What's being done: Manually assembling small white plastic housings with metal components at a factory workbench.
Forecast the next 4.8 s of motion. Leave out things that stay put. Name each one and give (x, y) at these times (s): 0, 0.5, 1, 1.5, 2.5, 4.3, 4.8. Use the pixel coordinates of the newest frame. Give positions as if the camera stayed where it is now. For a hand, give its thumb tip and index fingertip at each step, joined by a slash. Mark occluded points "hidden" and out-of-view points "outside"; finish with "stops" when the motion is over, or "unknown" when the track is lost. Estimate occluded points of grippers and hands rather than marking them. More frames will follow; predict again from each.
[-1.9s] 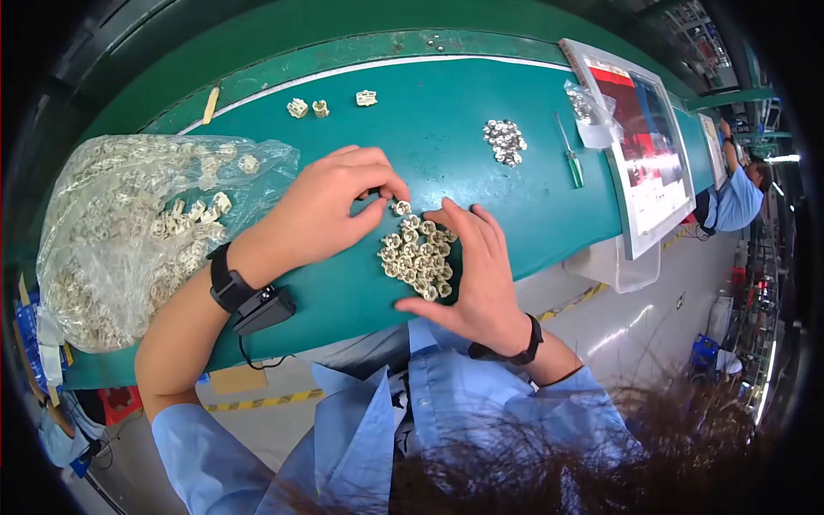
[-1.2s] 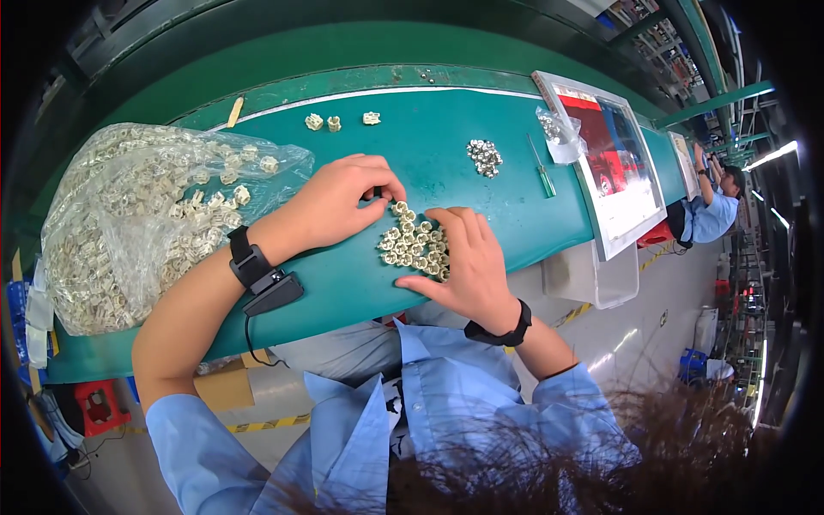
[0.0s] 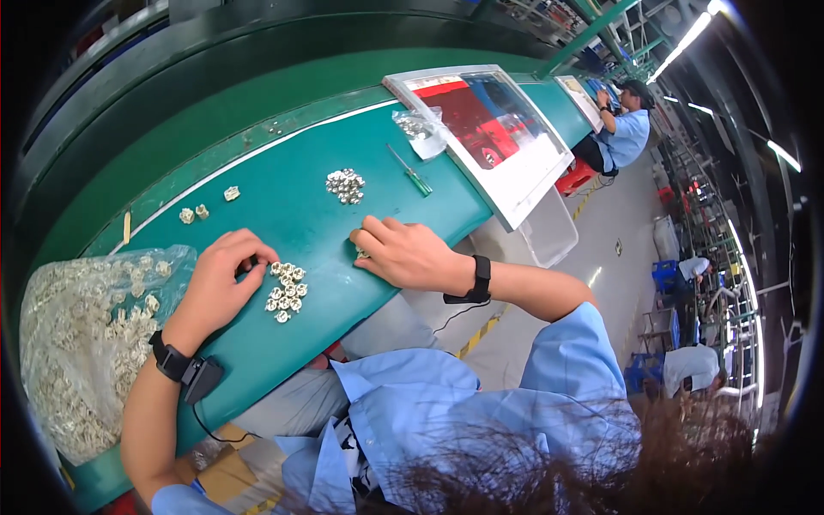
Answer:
bunch of assembled white housings: (363, 251) (397, 218) (495, 177) (497, 194) (506, 193) stops
bunch of assembled white housings: (286, 291) (286, 291) (286, 291) (286, 291) (286, 291) (510, 175) (512, 182)
left hand: (258, 268)/(268, 265) (255, 268)/(266, 266) (251, 272)/(262, 268) (247, 273)/(258, 269) (253, 242)/(262, 230) (239, 253)/(245, 248) (236, 254)/(241, 251)
right hand: (357, 265)/(359, 241) (389, 231)/(395, 208) (483, 182)/(493, 175) (491, 178)/(491, 171) (341, 307)/(328, 224) (501, 174)/(507, 170) (509, 171)/(509, 166)

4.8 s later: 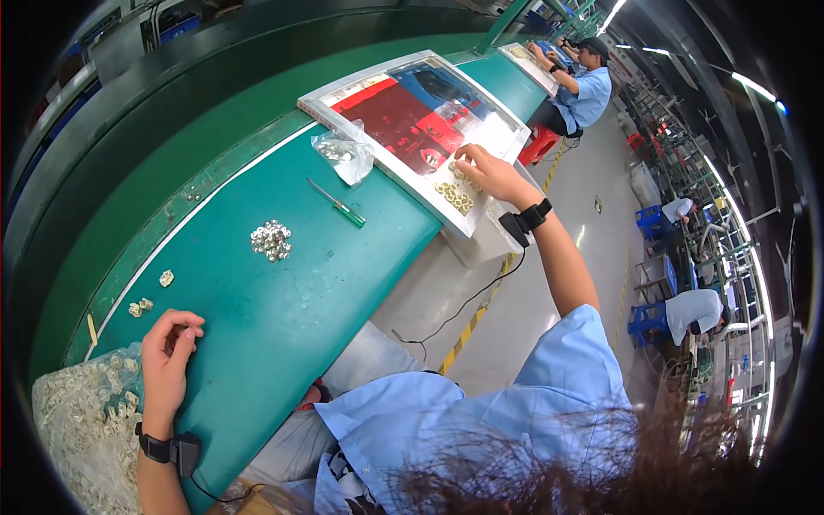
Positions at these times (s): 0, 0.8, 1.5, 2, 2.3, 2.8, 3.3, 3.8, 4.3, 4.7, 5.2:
white plastic housing: (135, 309) (135, 309) (135, 309) (138, 310) (191, 329) (189, 344) (236, 361) (242, 361) (246, 365) stops
white plastic housing: (146, 304) (146, 304) (146, 304) (149, 304) (199, 324) stops
left hand: (190, 331)/(195, 326) (191, 334)/(195, 328) (180, 439)/(173, 423) (156, 316)/(142, 293) (203, 341)/(196, 321) (205, 362)/(200, 334) (249, 376)/(249, 355) (252, 375)/(251, 358) (255, 379)/(253, 362) stops
right hand: (458, 164)/(458, 157) (452, 179)/(443, 170) (211, 294)/(198, 281) (280, 225)/(267, 216) (280, 253)/(266, 243) (292, 269)/(285, 260) (278, 310)/(264, 309) (278, 314)/(261, 311) (275, 303)/(255, 294) (272, 299)/(259, 290) (292, 328)/(281, 312)

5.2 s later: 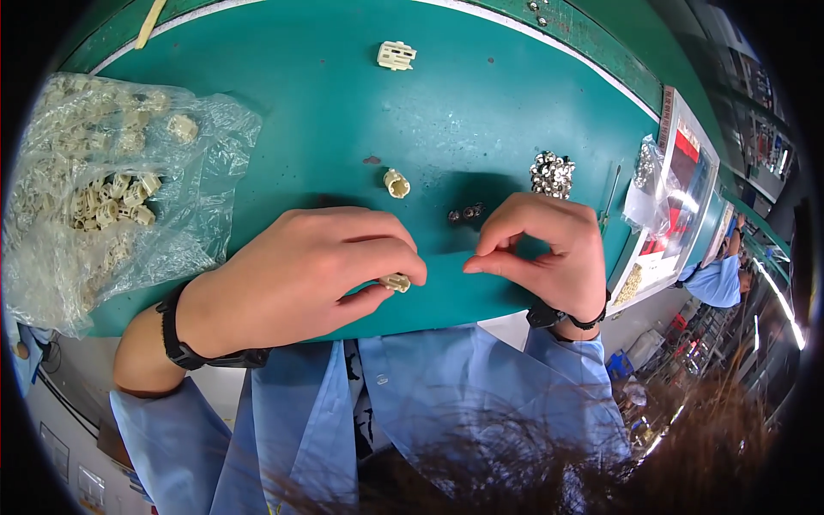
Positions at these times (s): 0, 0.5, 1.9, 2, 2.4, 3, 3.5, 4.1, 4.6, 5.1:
white plastic housing: (397, 282) (405, 287) (422, 275) (423, 276) (417, 281) (415, 282) (406, 281) stops
green-handled screwdriver: (608, 209) (608, 209) (608, 209) (608, 209) (608, 209) (608, 209) (608, 209) (628, 241) (488, 325) (462, 327)
small round metal contact: (466, 269) (458, 241) (416, 282) (428, 280) (419, 281) hidden hidden hidden hidden hidden
left hand: (381, 289)/(404, 286) (391, 282)/(399, 284) (402, 275)/(405, 266) (402, 277)/(404, 266) (399, 278)/(402, 267) (399, 283)/(405, 274) (388, 281)/(411, 267) (387, 278)/(404, 270) (383, 286)/(406, 275) (370, 288)/(398, 277)
right hand: (468, 273)/(480, 252) (459, 260)/(461, 238) (427, 297)/(426, 281) (438, 293)/(435, 273) (431, 289)/(424, 271) (468, 258)/(474, 237) (512, 258)/(523, 243) (627, 258)/(631, 248) (453, 376)/(475, 328) (407, 351)/(436, 314)

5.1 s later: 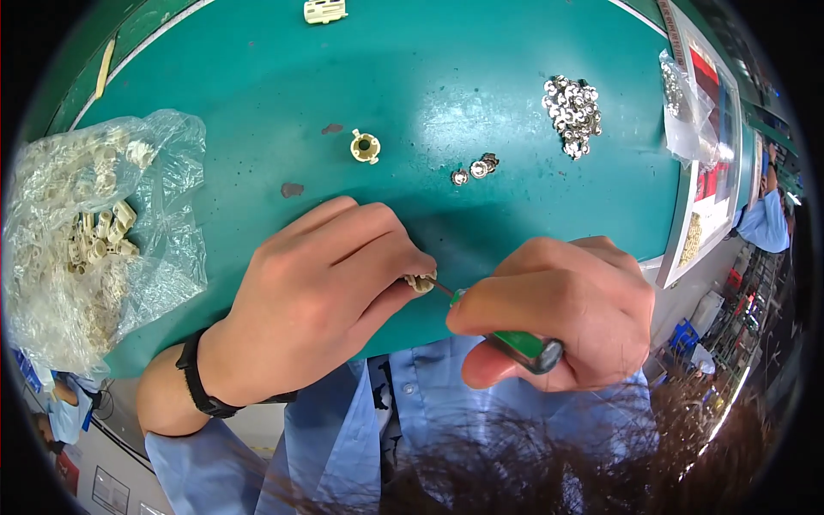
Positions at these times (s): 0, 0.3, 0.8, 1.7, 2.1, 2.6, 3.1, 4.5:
white plastic housing: (364, 147) (364, 147) (364, 147) (364, 147) (364, 147) (364, 147) (409, 232) (416, 255)
green-handled screwdriver: (489, 324) (481, 333) (491, 333) (649, 129) stops
small round metal contact: (458, 178) (458, 178) (458, 178) (458, 178) (458, 178) (454, 186) (436, 226) (424, 227)
left hand: (385, 292)/(412, 273) (399, 291)/(409, 277) (398, 288)/(409, 272) (399, 285)/(415, 272) (402, 278)/(415, 259) (378, 220)/(363, 162) (398, 249)/(399, 224) (384, 265)/(391, 239)
right hand: (425, 366)/(453, 312) (414, 352)/(438, 314) (412, 371)/(446, 310) (652, 184)/(662, 153) (609, 203)/(612, 164) (473, 177)/(471, 165) (469, 212)/(464, 194) (468, 238)/(455, 210)

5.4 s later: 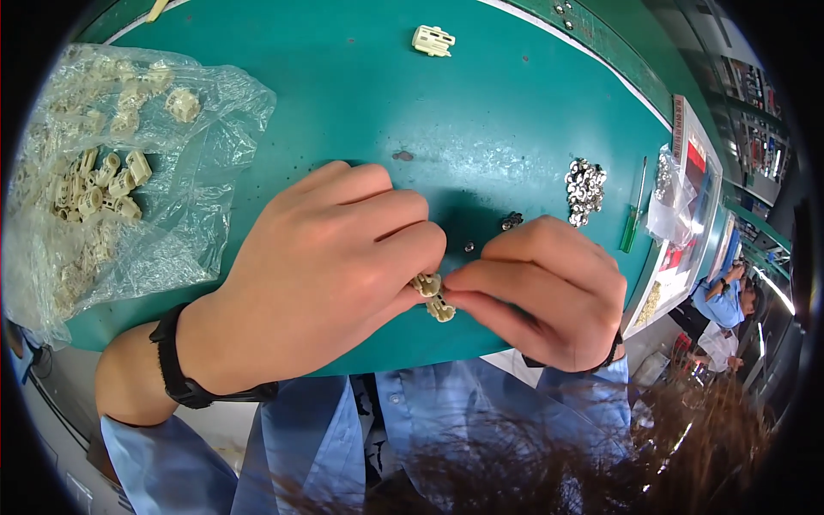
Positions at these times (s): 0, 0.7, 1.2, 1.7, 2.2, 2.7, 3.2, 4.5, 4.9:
white plastic housing: (433, 41) (433, 41) (433, 41) (403, 88) (426, 237) (424, 259) (425, 260) hidden hidden
small round metal contact: (444, 285) (426, 294) hidden hidden hidden hidden hidden hidden hidden
small round metal contact: (469, 246) (469, 246) (469, 246) (457, 251) (461, 256) (434, 267) (435, 268) hidden hidden
left hand: (401, 291)/(404, 273) (401, 291)/(401, 272) (374, 306)/(408, 276) (383, 106)/(427, 70) (400, 253)/(451, 218) (403, 263)/(461, 218) (402, 262)/(462, 220) (348, 172)/(396, 128) (346, 160)/(378, 121)
right hand: (451, 299)/(458, 275) (442, 302)/(444, 278) (476, 265)/(478, 237) (463, 258)/(466, 240) (469, 265)/(469, 246) (442, 279)/(446, 257) (443, 280)/(446, 256) (647, 281)/(657, 273) (648, 276)/(646, 269)

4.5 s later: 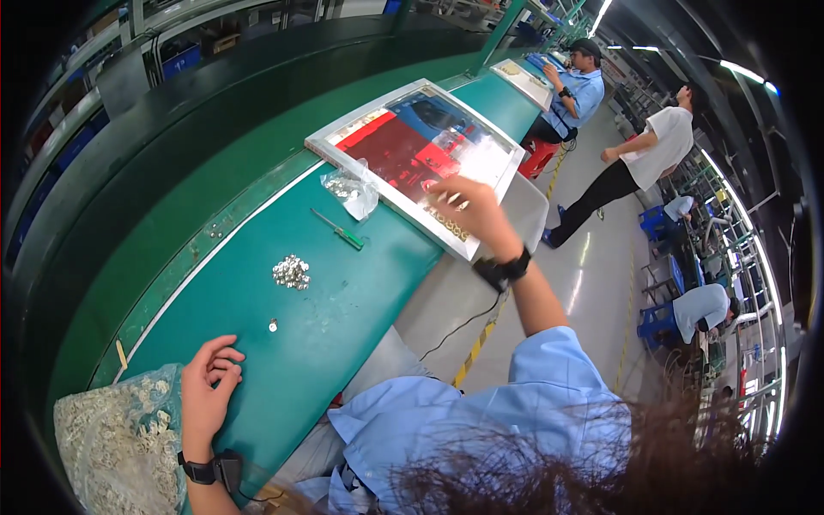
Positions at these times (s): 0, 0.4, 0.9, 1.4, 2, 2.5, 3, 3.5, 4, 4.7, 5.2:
handful of loose white housings: hidden hidden hidden hidden (141, 433) (145, 427) (175, 381) (197, 340) (201, 336) stops
left hand: (234, 371)/(231, 339) (228, 367)/(225, 343) (229, 360)/(231, 339) (230, 444)/(215, 424) (162, 490)/(149, 489) (156, 477)/(136, 472) (152, 478)/(141, 469) (227, 472)/(183, 441) (239, 384)/(182, 335) (192, 379)/(174, 338) (192, 309)/(178, 292)
right hand: (422, 218)/(419, 206) (461, 198)/(458, 196) (463, 197)/(456, 194) (460, 238)/(449, 232) (142, 431)/(136, 438) (167, 447)/(153, 444) (191, 406)/(181, 402) (203, 347)/(196, 342) (282, 311)/(265, 305) (285, 329)/(276, 325) (281, 327)/(276, 323)

